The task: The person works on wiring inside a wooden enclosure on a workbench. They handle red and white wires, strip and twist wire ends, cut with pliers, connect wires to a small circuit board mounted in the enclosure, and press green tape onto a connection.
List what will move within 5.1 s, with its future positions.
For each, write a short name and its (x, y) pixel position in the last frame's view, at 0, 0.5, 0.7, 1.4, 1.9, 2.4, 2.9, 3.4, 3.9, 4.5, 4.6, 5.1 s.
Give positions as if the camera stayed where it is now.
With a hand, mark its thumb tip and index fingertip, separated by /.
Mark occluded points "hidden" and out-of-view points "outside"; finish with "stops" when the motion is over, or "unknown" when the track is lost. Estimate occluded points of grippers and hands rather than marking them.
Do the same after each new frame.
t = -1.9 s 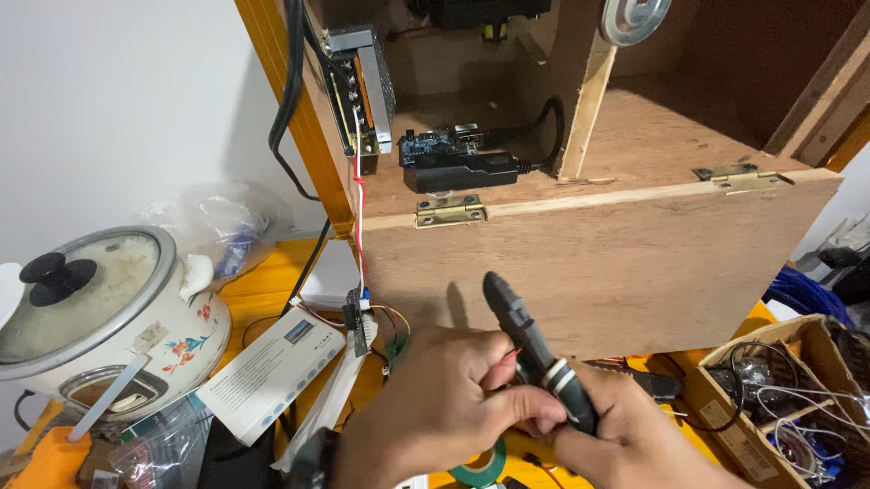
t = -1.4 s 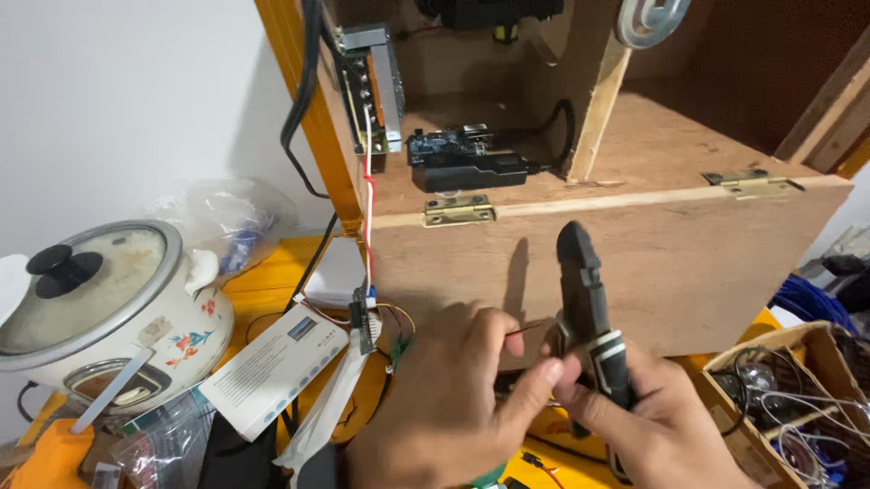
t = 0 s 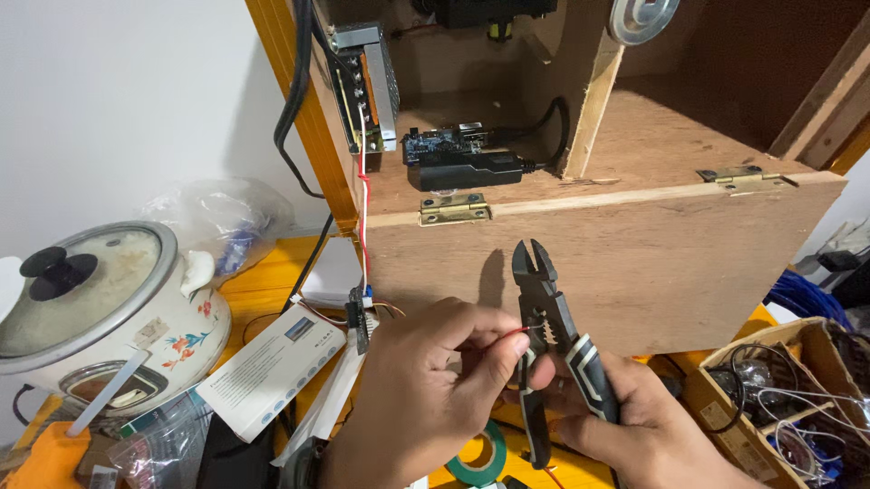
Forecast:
black and grey wire-stripping pliers: (552, 337) (545, 341) (544, 341) (546, 351) (549, 352) (569, 335) (556, 401) (566, 401) (567, 403) (564, 389) stops
thin red wire lead: (514, 334) (504, 339) (503, 338) (507, 345) (504, 344) (455, 368) (421, 384) (472, 391) (474, 395) hidden hidden hidden
red wire with black connector: (560, 477) (560, 477) (560, 477) (560, 477) (560, 477) (560, 477) (560, 477) (560, 477) (560, 477) (560, 477) (588, 467) (559, 400)
left hand: (521, 344)/(514, 330) (516, 349)/(505, 340) (516, 350)/(503, 345) (525, 353)/(509, 354) (548, 391)/(500, 380) (543, 366)/(477, 381) (487, 442)/(483, 432) (476, 456)/(497, 418) (475, 459)/(494, 422) (543, 468)/(540, 467) (539, 455)/(539, 456) (495, 403)/(498, 395)
right hand: (573, 435)/(551, 383) (559, 438)/(540, 385) (560, 438)/(541, 387) (555, 443)/(528, 390) (562, 436)/(545, 411) (567, 437)/(565, 408) (615, 457)/(594, 414) (594, 444)/(591, 410) (591, 451)/(597, 421) (593, 425)/(591, 407) (602, 418)/(595, 406) (614, 427)/(608, 416)

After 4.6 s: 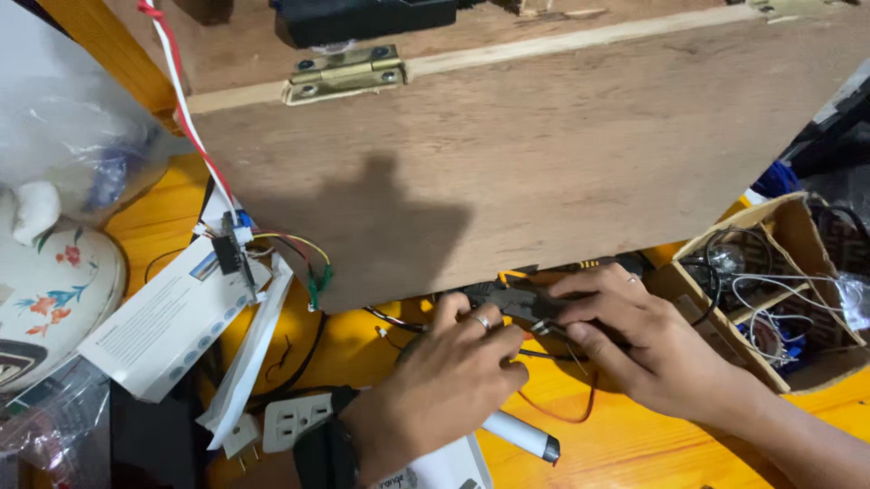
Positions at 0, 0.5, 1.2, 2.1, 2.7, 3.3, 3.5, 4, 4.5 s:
red wire with black connector: (563, 418) (526, 344) (453, 351) (446, 360) (441, 379) (435, 389) (439, 388) (383, 338) (344, 302)
left hand: (506, 384)/(507, 382) (450, 340)/(454, 330) (475, 393)/(459, 379) (461, 355)/(458, 345) (455, 334)/(453, 324) (455, 330)/(463, 329) (450, 326)/(459, 326) (397, 269)/(416, 296) (409, 299)/(422, 292)
right hand: (576, 336)/(569, 324) (591, 346)/(584, 334) (480, 279)/(501, 281) (496, 318)/(493, 298) (489, 333)/(480, 312) (484, 348)/(480, 327) (483, 341)/(477, 322) (483, 347)/(489, 329) (560, 349)/(556, 294)

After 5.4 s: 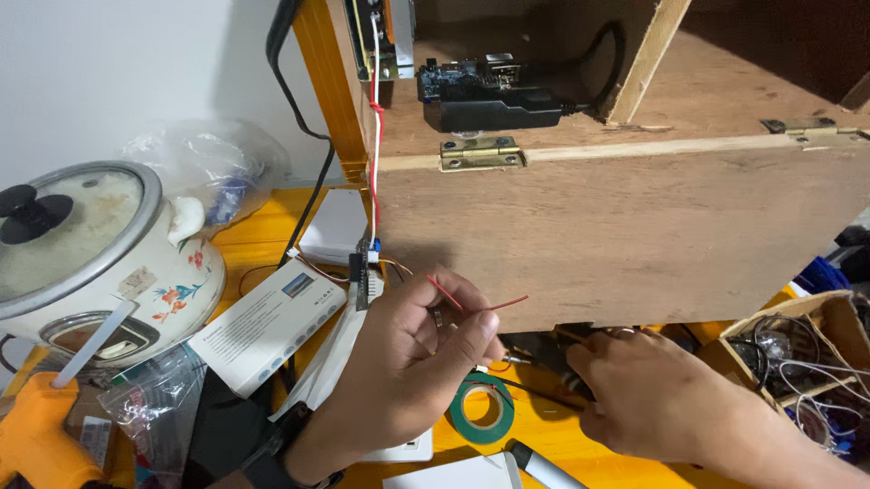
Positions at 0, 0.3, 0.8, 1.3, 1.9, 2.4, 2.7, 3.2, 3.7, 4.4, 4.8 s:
black and grey wire-stripping pliers: (555, 356) (567, 388) (553, 312) (545, 322) (534, 336) (532, 343) (541, 343) (536, 347) (560, 334) (567, 314) (552, 329)
red wire with black connector: (478, 310) (472, 303) (448, 319) (472, 334) (485, 332) (478, 336) (496, 333) (492, 344) (493, 332) (494, 315) (513, 322)
left hand: (486, 326)/(483, 322) (478, 320)/(480, 312) (484, 329)/(466, 317) (495, 347)/(473, 333) (501, 343)/(474, 331) (499, 344)/(476, 337) (514, 342)/(496, 335) (550, 401)/(517, 376) (517, 350)/(469, 348) (491, 327)/(507, 315) (498, 340)/(487, 327)
right hand: (591, 418)/(590, 370) (611, 416)/(599, 368) (574, 400)/(555, 372) (575, 417)/(532, 361) (569, 422)/(511, 367) (557, 421)/(539, 400) (559, 412)/(566, 401) (568, 446)/(548, 413) (572, 449)/(550, 397) (588, 425)/(561, 359) (579, 432)/(536, 369)

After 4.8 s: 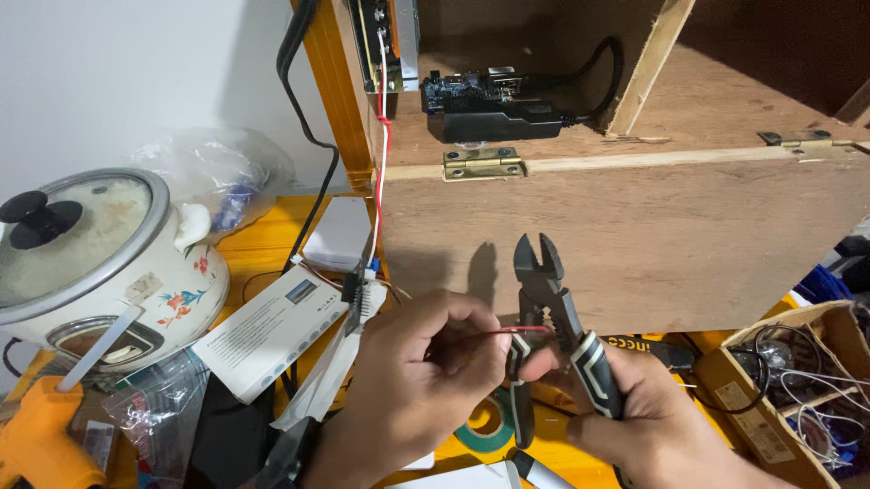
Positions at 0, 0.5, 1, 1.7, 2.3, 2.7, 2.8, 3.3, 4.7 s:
black and grey wire-stripping pliers: (555, 337) (544, 345) (540, 350) (544, 358) (594, 367) (582, 385) (575, 383) (535, 355) (540, 346)
red wire with black connector: (517, 330) (510, 334) (507, 337) (510, 345) (493, 327) (509, 360) (503, 371) (498, 378) (520, 365)
left hand: (502, 348)/(491, 335) (509, 351)/(499, 341) (510, 350)/(499, 344) (532, 393)/(481, 375) (496, 351)/(476, 357) (498, 380)/(493, 372) (503, 387)/(499, 375) (496, 392)/(492, 378) (523, 383)/(513, 375)
right hand: (582, 441)/(540, 378) (575, 442)/(529, 382) (572, 446)/(526, 388) (562, 439)/(562, 421) (614, 432)/(587, 404) (601, 428)/(597, 379) (598, 425)/(597, 384) (542, 434)/(540, 412) (542, 375)/(540, 364)

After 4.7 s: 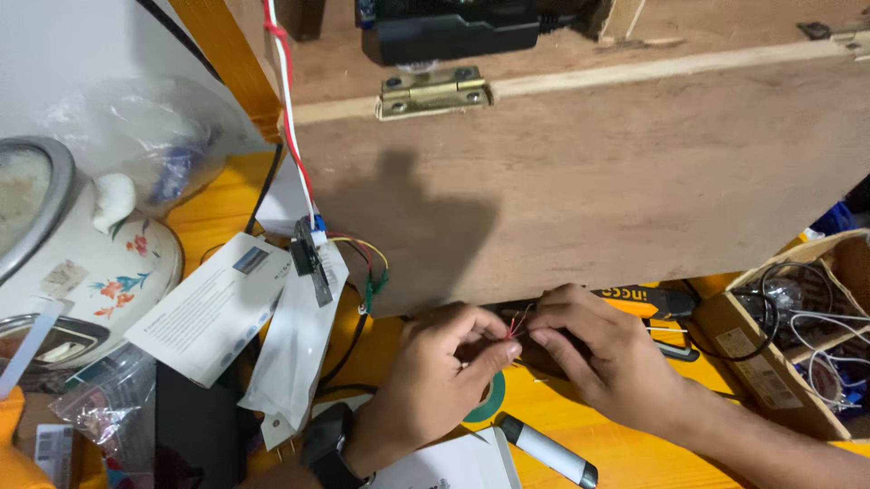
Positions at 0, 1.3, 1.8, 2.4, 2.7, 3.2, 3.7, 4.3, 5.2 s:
red wire with black connector: (513, 330) (516, 347) (509, 344) (521, 368) (520, 358) (515, 356) (508, 362) stops
left hand: (515, 350)/(504, 342) (514, 368)/(513, 366) (512, 359)/(511, 348) (507, 361)/(512, 343) (505, 360)/(505, 353) (511, 367)/(509, 359) (528, 379)/(521, 357) (512, 371)/(511, 363) (518, 372)/(515, 363)
right hand: (538, 339)/(534, 327) (545, 366)/(540, 351) (553, 358)/(550, 351) (554, 364)/(553, 354) (556, 366)/(556, 354) (551, 365)/(546, 349) (543, 362)/(540, 347) (543, 381)/(533, 359) (541, 372)/(534, 376)

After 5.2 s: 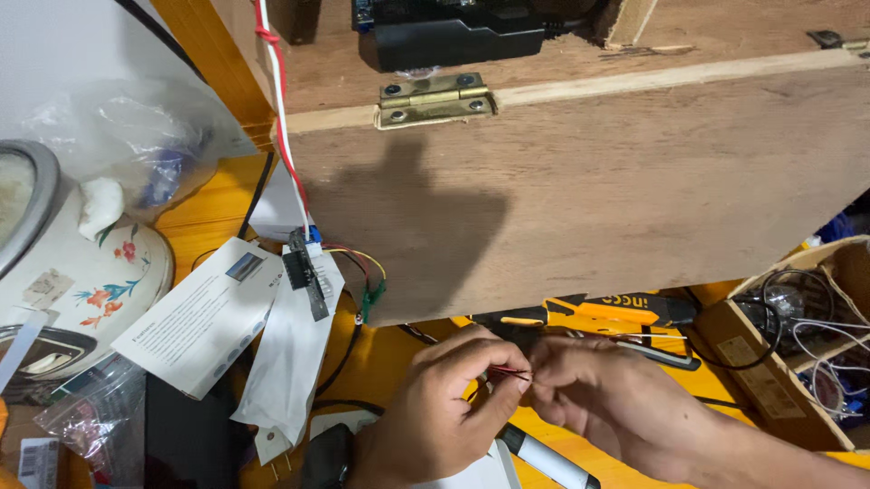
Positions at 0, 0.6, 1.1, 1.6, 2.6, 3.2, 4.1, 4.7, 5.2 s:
right hand: (544, 379)/(536, 384) (542, 376)/(547, 369) (543, 386)/(537, 358) (548, 379)/(548, 352) (536, 387)/(532, 357) (544, 373)/(546, 375) (548, 381)/(550, 347) (550, 375)/(544, 361) (562, 405)/(535, 365)

